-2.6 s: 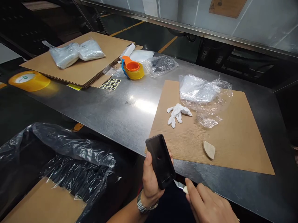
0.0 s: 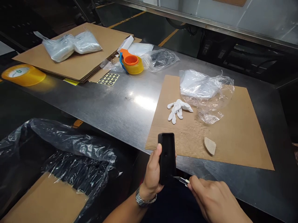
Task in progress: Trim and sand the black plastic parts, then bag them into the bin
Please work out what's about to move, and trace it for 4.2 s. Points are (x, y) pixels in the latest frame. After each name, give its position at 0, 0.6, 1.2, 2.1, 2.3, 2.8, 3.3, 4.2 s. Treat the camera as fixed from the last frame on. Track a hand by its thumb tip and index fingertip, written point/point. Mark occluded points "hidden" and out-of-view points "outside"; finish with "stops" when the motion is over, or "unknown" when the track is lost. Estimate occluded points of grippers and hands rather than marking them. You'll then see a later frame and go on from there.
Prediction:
cream-handled craft knife: (187, 183) (185, 185) (186, 187) (187, 185) (187, 185) (190, 177) (191, 181) hidden
left hand: (160, 143)/(174, 144) (156, 142)/(171, 142) (158, 142)/(172, 144) (160, 144)/(174, 146) (162, 144)/(176, 147) (164, 143)/(178, 148) (163, 143)/(179, 147) (158, 142)/(173, 145)
right hand: (192, 184)/(197, 195) (193, 190)/(185, 176) (193, 193)/(188, 179) (197, 190)/(190, 179) (197, 190)/(190, 178) (198, 183)/(192, 169) (197, 184)/(202, 197) unknown

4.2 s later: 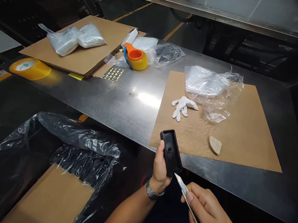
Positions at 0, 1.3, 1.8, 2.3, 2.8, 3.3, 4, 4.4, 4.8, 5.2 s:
black rectangular plastic shell: (171, 152) hidden hidden (163, 152) (166, 154) (170, 155) (180, 158) (182, 161) (184, 171) (184, 173)
cream-handled craft knife: hidden (184, 194) (183, 196) (183, 198) (185, 178) (188, 169) (181, 179) (181, 179) (189, 160) (212, 136)

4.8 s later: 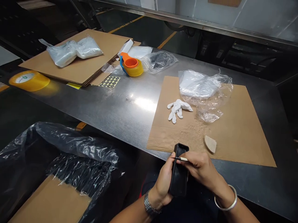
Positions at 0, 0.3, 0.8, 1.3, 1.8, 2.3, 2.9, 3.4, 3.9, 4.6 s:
black rectangular plastic shell: (179, 170) (179, 172) (184, 177) (187, 175) (190, 177) (186, 177) (191, 148) (193, 132) stops
cream-handled craft knife: (183, 159) (205, 135) (230, 140) stops
small clear plastic bag: hidden hidden hidden hidden hidden hidden hidden (204, 88) (206, 88) (194, 133)
left hand: (175, 153)/(184, 166) (176, 153)/(192, 163) (183, 156)/(196, 178) (184, 158)/(192, 174) (186, 160)/(196, 178) (182, 155)/(197, 178) (190, 135)/(188, 131) unknown
right hand: (179, 161)/(182, 168) (201, 136)/(201, 136) (201, 153)/(200, 135) (197, 153)/(187, 149) (201, 147)/(190, 151) (197, 153)/(194, 151) (214, 107)/(210, 104) (203, 88)/(205, 86) (209, 82)/(208, 88) (213, 131)/(203, 134)

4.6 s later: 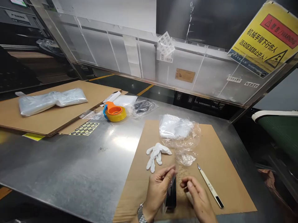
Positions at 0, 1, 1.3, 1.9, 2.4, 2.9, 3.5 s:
black rectangular plastic shell: (172, 191) (172, 191) (172, 191) (172, 191) (172, 191) (171, 189) (166, 219)
small clear plastic bag: (169, 188) outside outside (163, 209) (153, 185) (151, 174) (156, 179)
left hand: (175, 171)/(176, 167) (164, 192)/(171, 196) (163, 194)/(169, 206) (161, 200)/(160, 208) (150, 196)/(146, 183) (145, 190)/(150, 184) (151, 194)/(153, 192)
right hand: (186, 181)/(180, 184) (183, 185)/(178, 190) (175, 199)/(176, 206) (162, 210)/(172, 214) (158, 195)/(152, 200) (177, 194)/(177, 200) (173, 215)/outside

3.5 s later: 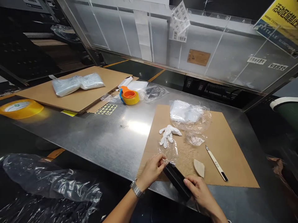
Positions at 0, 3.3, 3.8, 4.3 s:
black rectangular plastic shell: hidden outside outside (202, 162)
right hand: (184, 179)/(187, 191) outside outside (232, 187)/(236, 162)

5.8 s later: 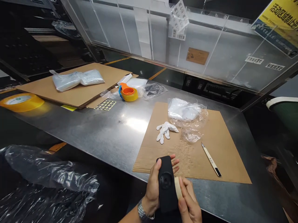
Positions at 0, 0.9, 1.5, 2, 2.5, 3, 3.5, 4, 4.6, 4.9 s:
black rectangular plastic shell: (167, 184) (174, 194) (167, 182) (162, 176) (171, 183) (169, 203) (166, 206) (166, 207) (157, 179) (157, 176)
cream-handled craft knife: (211, 159) (211, 159) (211, 159) (211, 159) (211, 159) (211, 159) (211, 159) (211, 159) (207, 152) (210, 163)
beige wedge-shaped sanding block: (178, 188) (180, 170) (168, 207) (195, 161) stops
left hand: (160, 159)/(174, 159) (171, 168)/(176, 166) (166, 161)/(177, 172) (166, 166)/(168, 159) (174, 188)/(169, 165) (167, 177)/(179, 191) (166, 176)/(178, 193) (166, 175)/(177, 193) (153, 159)/(165, 165) (149, 157)/(161, 162)
right hand: (182, 201)/(181, 180) (182, 180)/(178, 166) (165, 210)/(158, 209) (193, 164)/(192, 155) (178, 179)/(179, 163) (179, 183)/(177, 177) (177, 183)/(176, 177) (177, 183)/(178, 179) (205, 154)/(207, 153) (208, 162)/(205, 163)

